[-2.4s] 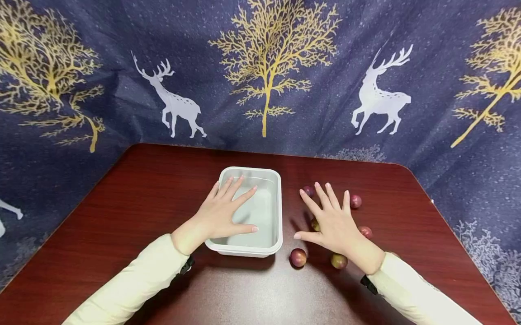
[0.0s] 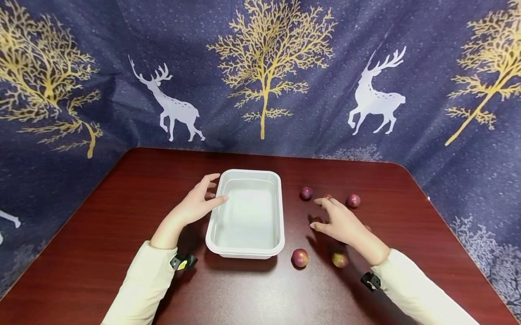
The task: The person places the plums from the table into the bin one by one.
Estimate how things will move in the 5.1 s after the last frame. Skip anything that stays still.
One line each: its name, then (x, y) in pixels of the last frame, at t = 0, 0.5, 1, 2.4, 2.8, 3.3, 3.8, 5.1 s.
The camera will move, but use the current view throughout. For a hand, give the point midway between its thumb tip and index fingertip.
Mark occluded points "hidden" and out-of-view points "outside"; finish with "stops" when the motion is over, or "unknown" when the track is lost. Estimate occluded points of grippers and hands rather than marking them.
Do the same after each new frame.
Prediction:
red and yellow plum: (317, 224) (317, 224) (317, 224) (317, 221) (316, 218) (313, 212) (309, 202) (270, 186)
right hand: (314, 213) (314, 217) (314, 222) (315, 219) (314, 216) (311, 209) (308, 199) (268, 182)

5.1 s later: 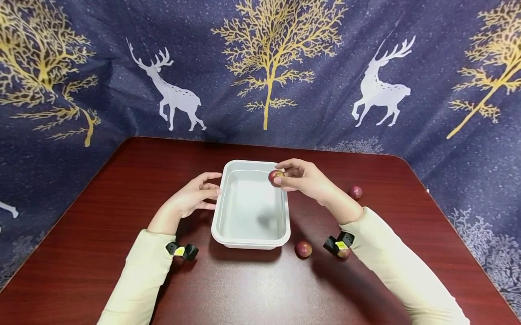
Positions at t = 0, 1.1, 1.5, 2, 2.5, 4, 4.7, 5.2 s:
red and yellow plum: (277, 178) (245, 213) (240, 227) (239, 232) stops
right hand: (274, 175) (242, 214) (237, 227) (236, 231) (237, 224) (282, 204) (304, 211) (305, 222)

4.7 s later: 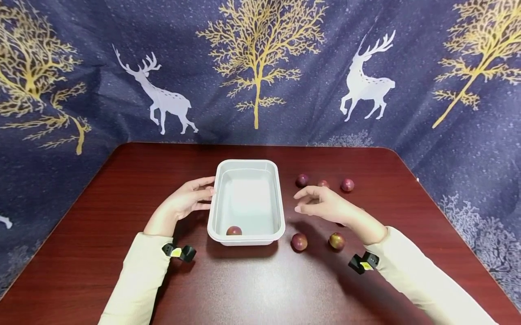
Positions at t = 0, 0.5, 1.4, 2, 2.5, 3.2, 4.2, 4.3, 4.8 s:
dark red plum: (299, 242) (299, 242) (297, 241) (297, 241) (298, 238) (300, 227) (301, 207) (301, 203) (295, 194)
right hand: (295, 206) (297, 217) (292, 236) (291, 237) (292, 233) (295, 221) (297, 201) (297, 197) (291, 187)

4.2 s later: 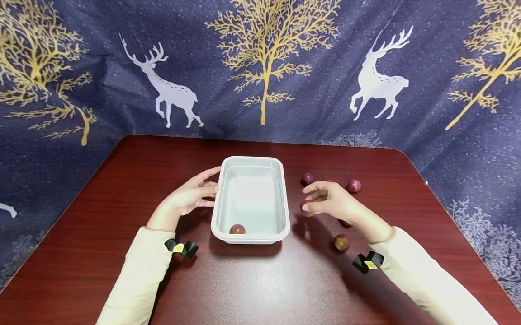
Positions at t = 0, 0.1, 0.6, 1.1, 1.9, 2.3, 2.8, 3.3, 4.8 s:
dark red plum: (308, 208) (308, 203) (301, 194) (290, 192) (268, 197) (258, 202) (253, 204) (250, 210) (246, 215)
right hand: (304, 201) (304, 197) (298, 186) (285, 184) (263, 189) (254, 196) (249, 199) (246, 206) (259, 192)

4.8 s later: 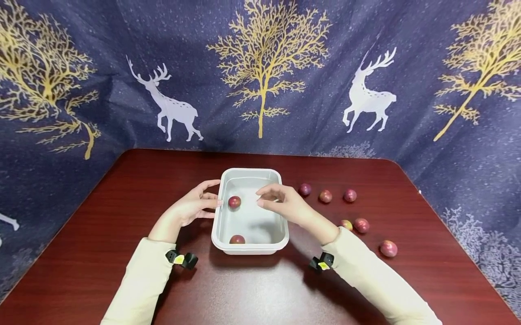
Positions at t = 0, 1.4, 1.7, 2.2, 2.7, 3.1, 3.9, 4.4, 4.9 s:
yellow-green and red plum: (337, 249) (337, 249) (337, 249) (337, 249) (337, 249) (333, 249) (321, 237) (312, 223) (295, 209)
right hand: (257, 200) (317, 222) (323, 232) (330, 244) (331, 250) (327, 246) (317, 230) (309, 215) (292, 203)

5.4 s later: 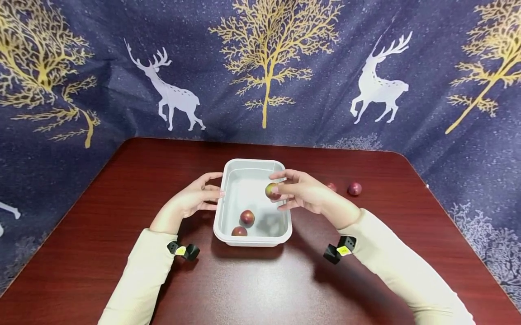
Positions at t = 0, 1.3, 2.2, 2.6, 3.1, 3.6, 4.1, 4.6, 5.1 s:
yellow-green and red plum: (273, 190) (249, 195) (247, 204) stops
right hand: (272, 184) (245, 191) (244, 194) (245, 188) (252, 176) (270, 173) (294, 174) (322, 172) (349, 173)

